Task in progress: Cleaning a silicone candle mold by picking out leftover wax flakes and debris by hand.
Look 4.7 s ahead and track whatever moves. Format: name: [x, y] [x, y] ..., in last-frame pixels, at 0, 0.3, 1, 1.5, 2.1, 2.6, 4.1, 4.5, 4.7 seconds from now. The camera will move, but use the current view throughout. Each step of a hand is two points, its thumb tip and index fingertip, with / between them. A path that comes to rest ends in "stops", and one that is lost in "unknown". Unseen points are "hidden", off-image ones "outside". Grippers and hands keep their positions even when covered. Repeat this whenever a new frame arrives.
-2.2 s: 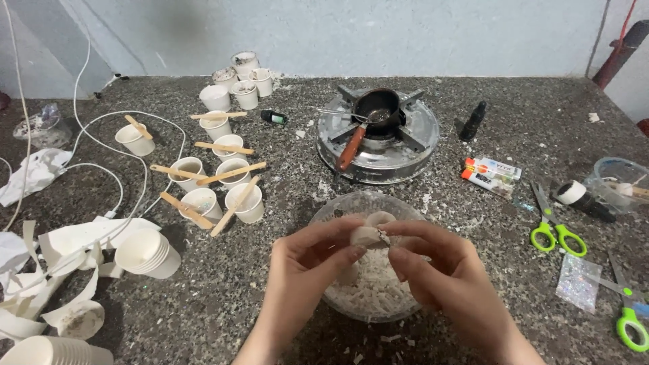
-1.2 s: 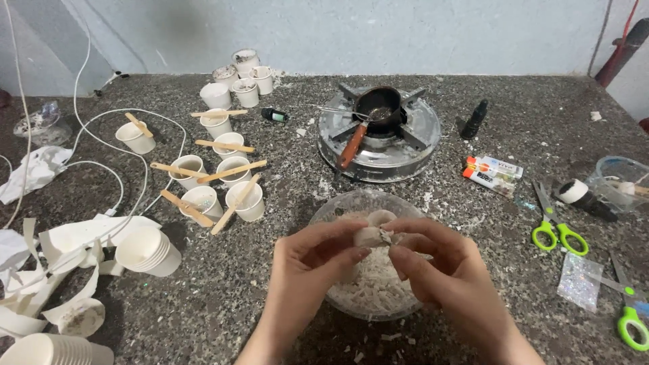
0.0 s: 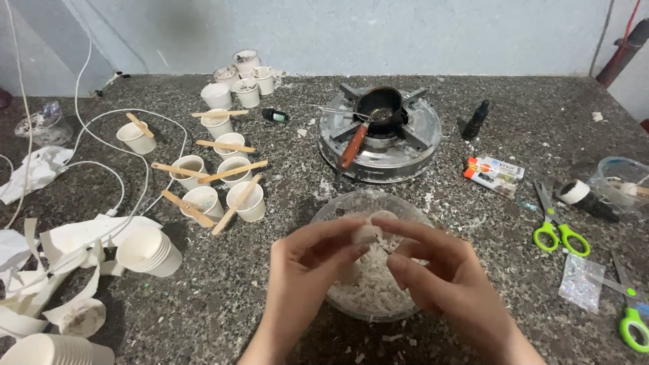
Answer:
white wax piece: [365, 234] [365, 236] [370, 242] [367, 239] [369, 239] [370, 241] [370, 243] [354, 228] [350, 232]
small metal blade: [383, 245] [382, 246] [388, 245] [387, 249] [388, 246] [387, 244] [384, 240] [389, 231] [388, 232]
left hand: [367, 245]/[367, 221] [366, 245]/[368, 224] [369, 252]/[373, 225] [367, 247]/[369, 222] [369, 249]/[369, 224] [370, 251]/[372, 226] [371, 254]/[371, 232] [361, 242]/[356, 219] [337, 235]/[342, 208]
right hand: [391, 257]/[371, 220] [391, 257]/[372, 223] [400, 262]/[386, 240] [399, 268]/[380, 238] [400, 265]/[383, 239] [400, 265]/[382, 241] [395, 256]/[379, 248] [394, 246]/[383, 228] [407, 241]/[383, 214]

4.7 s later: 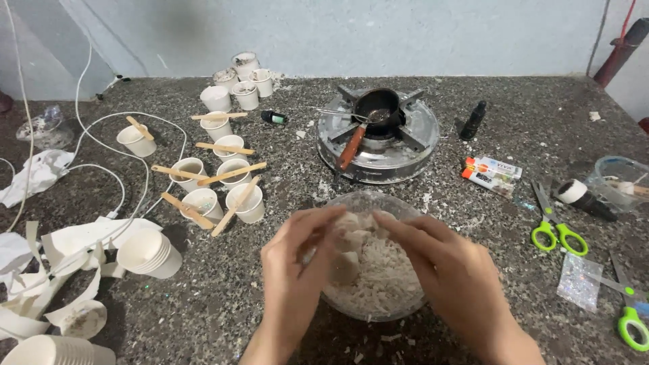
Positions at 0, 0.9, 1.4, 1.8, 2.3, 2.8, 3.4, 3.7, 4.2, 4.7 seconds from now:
white wax piece: [348, 233] [358, 243] [367, 252] [355, 239] [367, 251] [356, 240] [356, 240] [360, 243] [354, 239] [359, 242]
small metal blade: [386, 233] [382, 240] [389, 230] [372, 248] [388, 231] [372, 245] stops
left hand: [335, 235]/[340, 209] [356, 241]/[362, 225] [363, 251]/[368, 236] [347, 240]/[354, 225] [364, 255]/[373, 243] [348, 240]/[357, 224] [350, 240]/[354, 223] [355, 245]/[361, 226] [348, 237]/[356, 224] [350, 243]/[357, 224]
right hand: [404, 242]/[380, 215] [392, 256]/[384, 250] [396, 243]/[387, 232] [382, 263]/[373, 255] [392, 247]/[385, 237] [383, 260]/[374, 251] stops

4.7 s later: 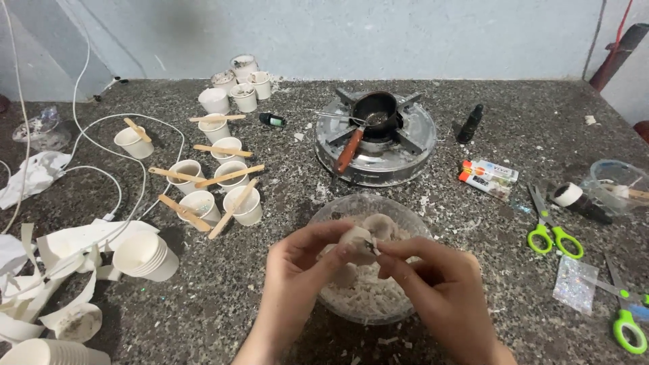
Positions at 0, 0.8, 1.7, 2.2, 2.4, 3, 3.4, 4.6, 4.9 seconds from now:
white wax piece: [358, 245] [351, 245] [351, 246] [347, 238] [346, 244] [342, 264] [358, 241] [351, 241] [348, 233]
small metal blade: [373, 247] [374, 250] [369, 252] [373, 249] [372, 247] [360, 264] [377, 243] stops
left hand: [349, 246]/[356, 227] [343, 243]/[348, 225] [344, 246]/[341, 233] [344, 243]/[335, 210] [353, 250]/[347, 235] [354, 260]/[360, 242] [360, 261]/[360, 207] [355, 255]/[323, 187] [351, 247]/[326, 195]
right hand: [382, 262]/[374, 252] [378, 266]/[377, 247] [378, 266]/[376, 266] [381, 264]/[377, 260] [377, 262]/[375, 261] [366, 272]/[355, 246] [379, 255]/[367, 240] [383, 263]/[375, 239] [384, 254]/[370, 224]

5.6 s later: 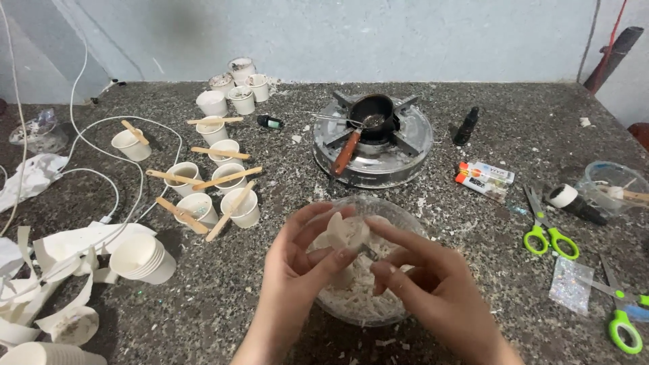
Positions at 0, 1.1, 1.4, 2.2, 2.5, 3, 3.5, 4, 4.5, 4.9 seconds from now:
left hand: [350, 249]/[334, 207] [351, 251]/[336, 207] [349, 251]/[333, 205] [346, 243]/[343, 207] [353, 242]/[350, 209] [342, 245]/[344, 210] [342, 244]/[344, 210] [344, 241]/[342, 208] [351, 247]/[349, 212] [344, 247]/[342, 211]

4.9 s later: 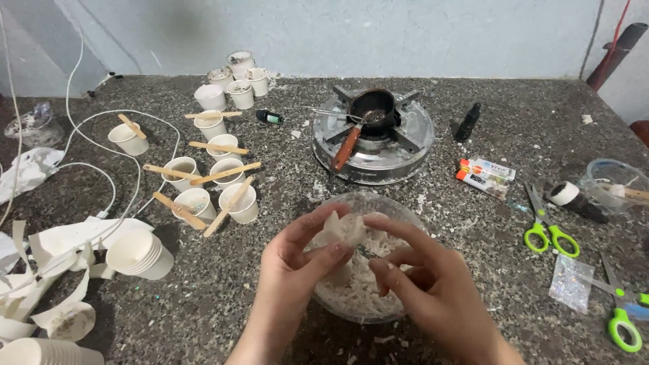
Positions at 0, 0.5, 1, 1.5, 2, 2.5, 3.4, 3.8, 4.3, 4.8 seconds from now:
white wax piece: [344, 230] [344, 232] [345, 232] [344, 231] [343, 239] [346, 247] [344, 244] [328, 231] [353, 260] [354, 260]
small metal blade: [365, 252] [366, 255] [365, 256] [365, 254] [366, 248] [364, 252] [373, 257] [354, 270] [361, 270] [360, 269]
left hand: [345, 245]/[342, 207] [347, 244]/[346, 210] [347, 246]/[347, 210] [345, 245]/[344, 209] [336, 237]/[345, 227] [356, 260]/[349, 244] [355, 251]/[369, 245] [328, 232]/[369, 228] [356, 269]/[369, 265] [354, 274]/[366, 267]
right hand: [373, 263]/[362, 221] [370, 265]/[363, 221] [368, 267]/[362, 224] [370, 265]/[362, 226] [369, 265]/[367, 254] [378, 269]/[371, 262] [377, 265]/[347, 234] [361, 280]/[334, 240] [368, 276]/[345, 238] [370, 276]/[348, 250]

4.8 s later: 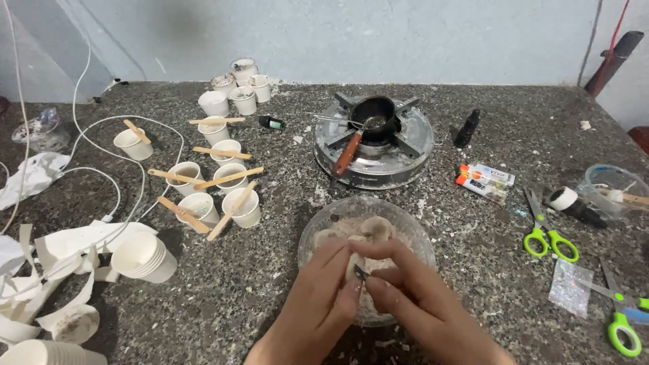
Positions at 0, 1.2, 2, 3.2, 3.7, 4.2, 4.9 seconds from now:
white wax piece: [355, 264] [346, 213] [305, 181] [358, 232] stops
small metal blade: [361, 273] hidden hidden [370, 236] [369, 227] [366, 237] [368, 233]
clear plastic bowl of wax shavings: [366, 263] [366, 263] [369, 235] [356, 244] stops
left hand: [355, 278]/[367, 271] [344, 219]/[343, 236] [307, 189]/[310, 216] [360, 239]/[371, 240] [362, 241]/[379, 220] [359, 237]/[367, 245] [360, 239]/[374, 237]
right hand: [371, 280]/[350, 254] [363, 225]/[350, 208] [411, 205]/[404, 182] [379, 243]/[363, 218] [378, 236]/[362, 223] [375, 246]/[358, 223] [376, 246]/[358, 224]

